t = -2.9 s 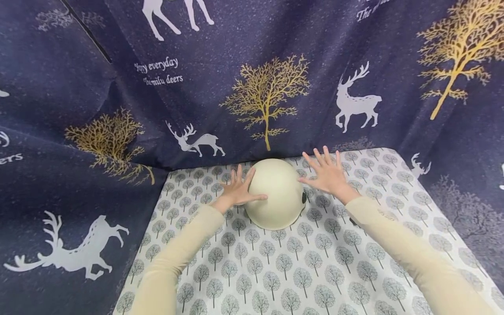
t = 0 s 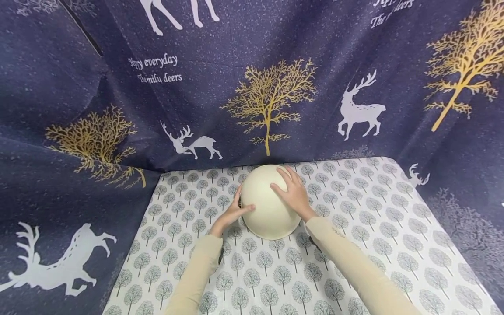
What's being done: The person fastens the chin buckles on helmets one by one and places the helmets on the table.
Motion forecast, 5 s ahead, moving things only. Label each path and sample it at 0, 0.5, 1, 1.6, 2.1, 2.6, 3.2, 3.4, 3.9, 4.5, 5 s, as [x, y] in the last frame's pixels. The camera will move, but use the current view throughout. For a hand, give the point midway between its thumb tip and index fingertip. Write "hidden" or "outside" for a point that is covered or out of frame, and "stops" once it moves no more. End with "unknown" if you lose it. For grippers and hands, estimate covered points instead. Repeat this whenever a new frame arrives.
cream helmet with black lining: [271, 201] [271, 201] [271, 199] [261, 194] [262, 188] [265, 189] [270, 188] [271, 189] [266, 189] stops
left hand: [246, 195] [248, 194] [250, 189] [245, 177] [251, 172] [254, 172] stops
right hand: [274, 177] [275, 177] [280, 174] [274, 168] [275, 164] [263, 159] [276, 160] [278, 160] [278, 164] [277, 168] [275, 167]

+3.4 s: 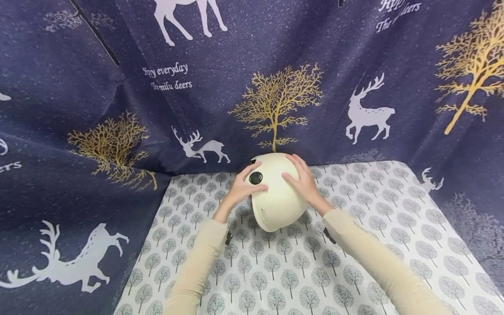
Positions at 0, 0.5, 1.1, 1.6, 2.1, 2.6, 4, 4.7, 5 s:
cream helmet with black lining: [278, 192] [273, 192] [268, 192] [272, 193] [274, 194] [273, 195] stops
left hand: [263, 174] [262, 173] [262, 173] [261, 176] [268, 177] [268, 180] [273, 183] [279, 186] [275, 187]
right hand: [285, 163] [284, 167] [283, 171] [282, 170] [282, 171] [280, 173] [278, 175] [280, 179] [284, 180]

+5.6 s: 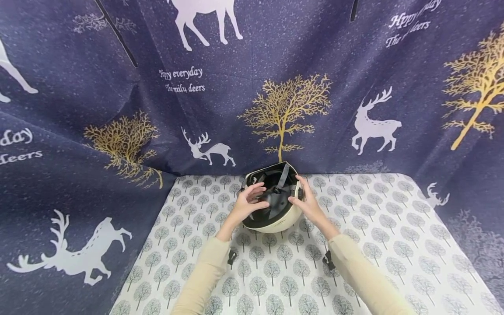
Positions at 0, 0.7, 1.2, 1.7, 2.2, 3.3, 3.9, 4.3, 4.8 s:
left hand: [264, 193] [243, 188] [241, 188] [239, 195] [239, 196] [239, 194] [238, 193] [237, 192] [235, 189]
right hand: [293, 186] [294, 193] [297, 195] [300, 196] [299, 192] [248, 205] [246, 213] [251, 215] [257, 212]

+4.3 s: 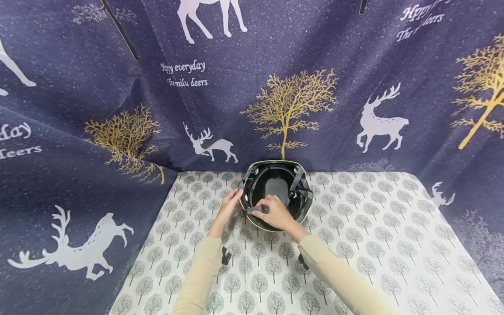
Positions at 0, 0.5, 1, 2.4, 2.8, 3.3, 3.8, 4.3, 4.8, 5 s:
left hand: [239, 189] [238, 186] [240, 184] [242, 168] [252, 171] [257, 175] [264, 180] [266, 182] stops
right hand: [254, 213] [259, 210] [254, 212] [272, 185] [273, 184] [275, 181] [278, 178] [280, 176] stops

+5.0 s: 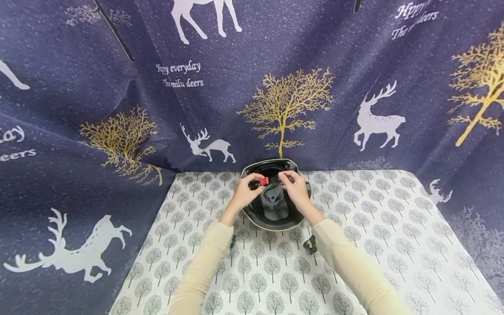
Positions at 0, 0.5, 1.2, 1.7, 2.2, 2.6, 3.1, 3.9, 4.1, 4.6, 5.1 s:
left hand: [264, 183] [263, 184] [266, 185] [269, 185] [270, 185] [268, 183] [268, 187] [260, 188] [254, 187] [244, 189] [245, 196]
right hand: [279, 174] [278, 176] [276, 179] [277, 182] [274, 181] [273, 179] [275, 183] [281, 185] [284, 183] [299, 172] [307, 175]

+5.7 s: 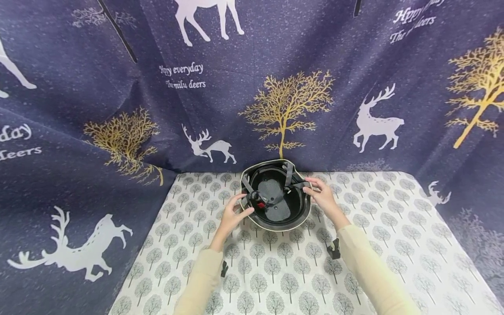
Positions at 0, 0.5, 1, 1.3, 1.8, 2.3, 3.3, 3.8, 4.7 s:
cream helmet with black lining: [276, 195] [264, 196] [267, 195] [268, 194] [271, 192] [274, 191] [280, 188] [279, 188] [261, 192]
left hand: [247, 202] [238, 197] [241, 193] [244, 189] [250, 184] [254, 179] [266, 174] [262, 174] [250, 178]
right hand: [304, 183] [296, 190] [298, 193] [299, 190] [289, 196] [277, 201] [273, 211] [271, 210] [258, 210]

